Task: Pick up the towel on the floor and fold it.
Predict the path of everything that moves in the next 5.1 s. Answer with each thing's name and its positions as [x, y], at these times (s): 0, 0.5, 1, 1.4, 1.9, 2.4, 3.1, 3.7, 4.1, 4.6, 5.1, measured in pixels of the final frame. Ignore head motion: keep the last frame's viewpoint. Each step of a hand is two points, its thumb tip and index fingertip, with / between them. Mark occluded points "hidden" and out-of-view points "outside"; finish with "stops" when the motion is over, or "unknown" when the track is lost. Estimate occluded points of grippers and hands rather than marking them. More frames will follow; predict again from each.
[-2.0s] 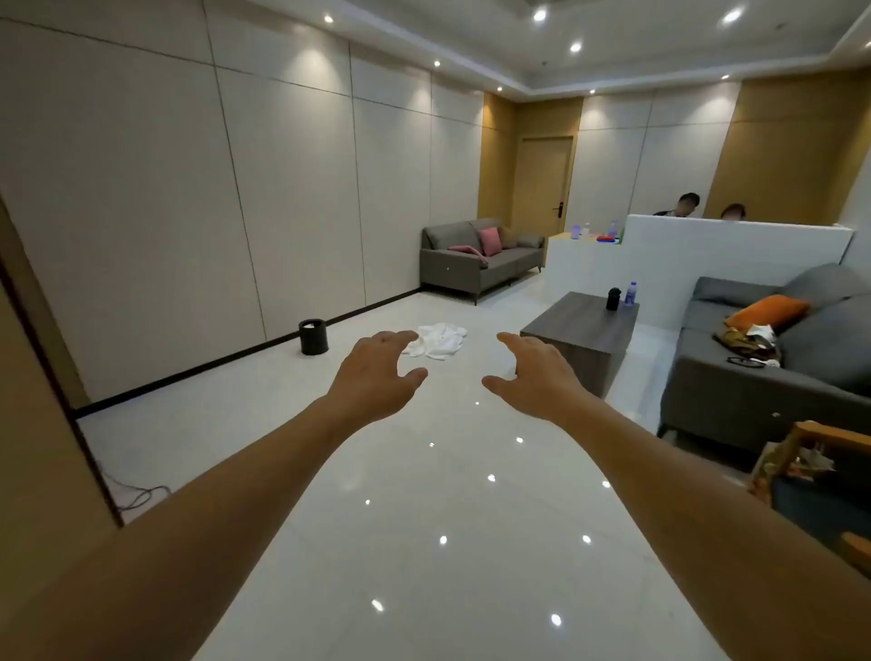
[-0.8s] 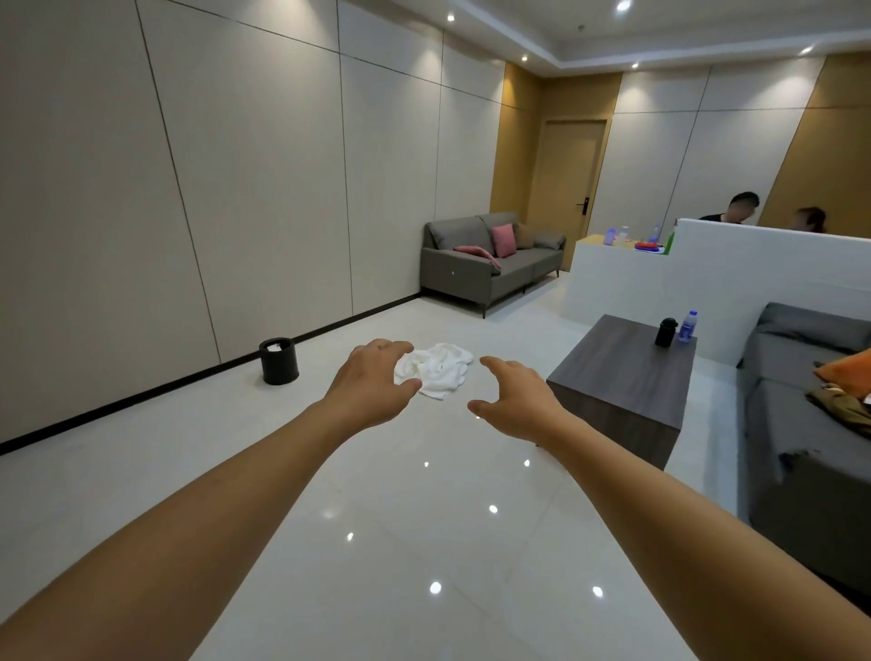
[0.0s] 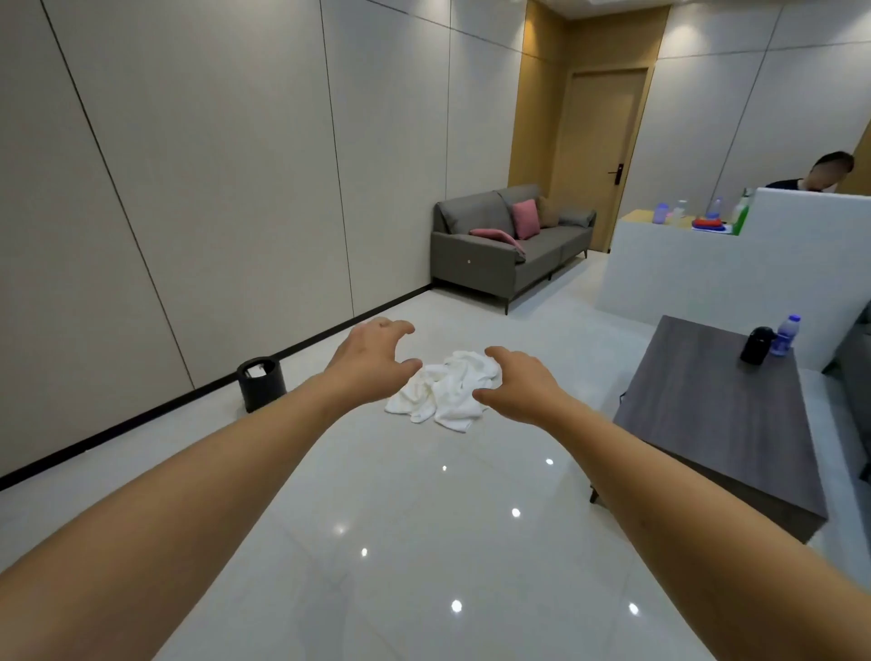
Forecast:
white towel: hidden hidden [425, 410] [425, 410] [425, 410] [425, 410] [426, 408] [438, 338] [449, 276] [502, 237] [588, 279]
left hand: [417, 357]/[411, 324] [433, 285]/[427, 269] [438, 245]/[435, 237] [450, 252]/[448, 246] [459, 271]/[455, 269] [445, 347]/[440, 348] [428, 411]/[421, 413] [438, 326]/[436, 328] [459, 236]/[458, 240] [499, 214]/[506, 207] [596, 232]/[593, 234]
right hand: [479, 389]/[489, 349] [470, 303]/[477, 282] [465, 260]/[473, 248] [475, 266]/[482, 258] [485, 280]/[490, 279] [465, 353]/[470, 356] [445, 420]/[447, 423] [448, 340]/[450, 343] [445, 256]/[452, 253] [524, 220]/[520, 218] [605, 228]/[608, 237]

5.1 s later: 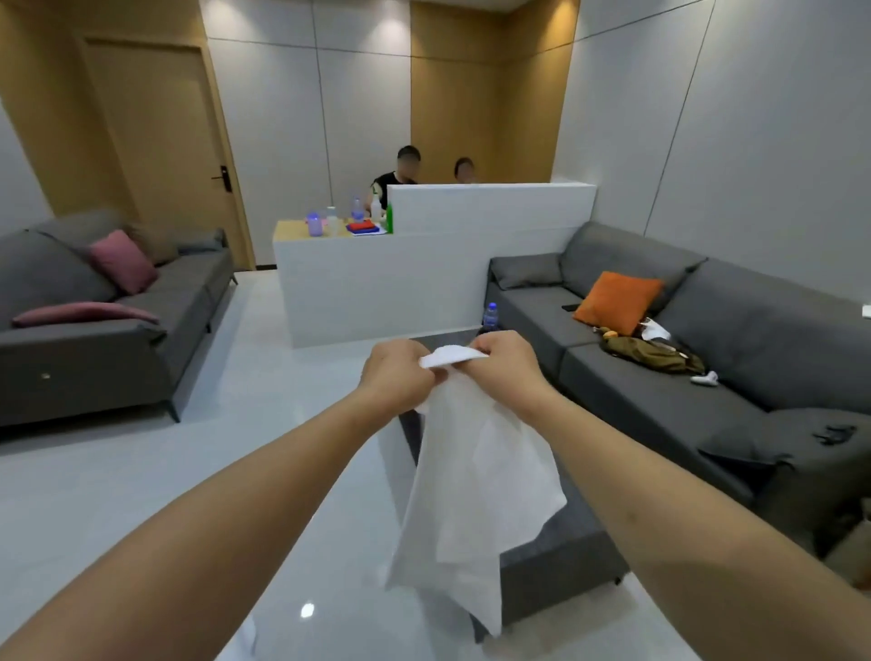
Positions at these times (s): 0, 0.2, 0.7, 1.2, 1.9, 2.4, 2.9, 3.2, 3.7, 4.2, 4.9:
white towel: [470, 477] [550, 485] [526, 382] [478, 277] [504, 279] [496, 297] [495, 263] [507, 263] [538, 361] [558, 442] [520, 440]
left hand: [436, 370]/[436, 380] [467, 368]/[482, 379] [468, 289]/[476, 292] [453, 207]/[453, 208] [474, 224]/[468, 235] [454, 235]/[455, 240] [460, 195]/[459, 199] [471, 218]/[471, 223] [503, 355]/[502, 360] [516, 429]/[518, 438] [464, 401]/[457, 404]
right hand: [453, 358]/[472, 377] [526, 387]/[539, 398] [564, 303]/[578, 313] [550, 213]/[549, 224] [538, 218]/[544, 227] [529, 242]/[528, 246] [535, 200]/[535, 205] [548, 225]/[548, 226] [594, 343]/[591, 345] [608, 414]/[610, 418] [541, 390]/[542, 394]

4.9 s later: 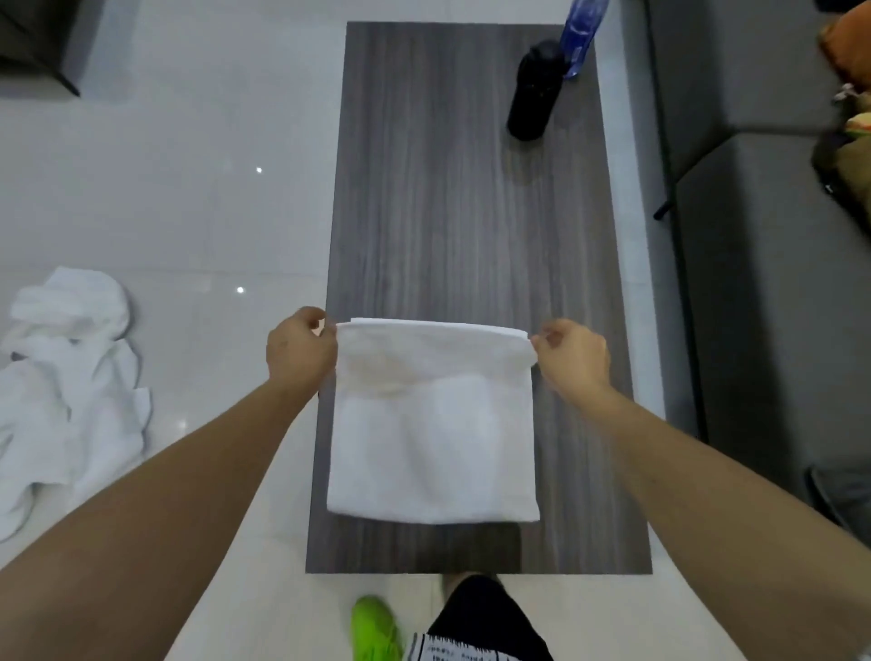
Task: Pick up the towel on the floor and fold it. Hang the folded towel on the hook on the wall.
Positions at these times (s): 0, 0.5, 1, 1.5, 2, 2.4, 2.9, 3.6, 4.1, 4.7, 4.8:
white towel: [433, 423] [435, 404] [425, 423] [379, 619] outside hidden hidden hidden hidden hidden hidden
left hand: [328, 324]/[323, 316] [351, 478]/[338, 479] [331, 498]/[322, 508] [160, 474]/[160, 461] unknown
right hand: [538, 337]/[543, 334] [514, 480]/[528, 480] [512, 509]/[524, 522] [634, 591]/[673, 649] unknown

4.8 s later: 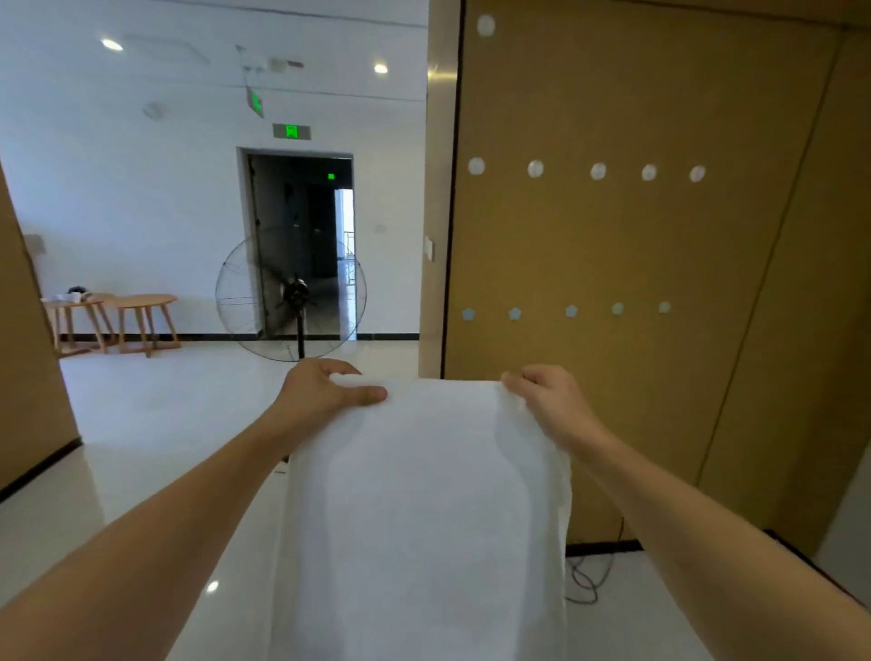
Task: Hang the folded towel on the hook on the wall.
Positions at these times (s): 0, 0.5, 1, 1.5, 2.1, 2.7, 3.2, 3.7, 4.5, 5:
white towel: [425, 518] [493, 385] [480, 328] [476, 266] [475, 227] [480, 251] [476, 251] [470, 241] [491, 226] [491, 226]
left hand: [388, 397]/[366, 396] [466, 301]/[453, 304] [455, 271]/[440, 271] [453, 208]/[452, 205] [463, 159]/[468, 152] [469, 182]/[472, 182] [468, 195]/[471, 195] [460, 218]/[458, 211] [477, 240]/[466, 224] [427, 285]/[412, 266]
right hand: [506, 376]/[530, 400] [536, 307]/[542, 317] [504, 274]/[513, 282] [490, 214]/[495, 214] [495, 158]/[487, 155] [478, 178]/[479, 186] [473, 181]/[476, 190] [463, 210]/[481, 191] [481, 248]/[498, 225] [429, 289]/[432, 262]

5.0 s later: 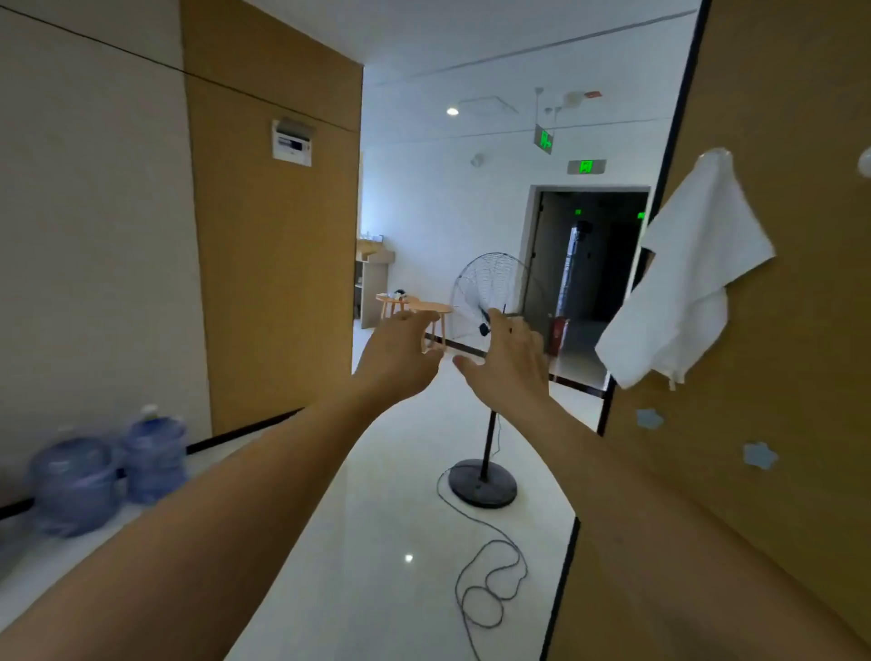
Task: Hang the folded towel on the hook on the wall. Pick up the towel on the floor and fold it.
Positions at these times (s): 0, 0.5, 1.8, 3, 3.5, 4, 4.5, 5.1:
left hand: [442, 345]/[435, 309] outside unknown
right hand: [453, 352]/[490, 311] outside unknown

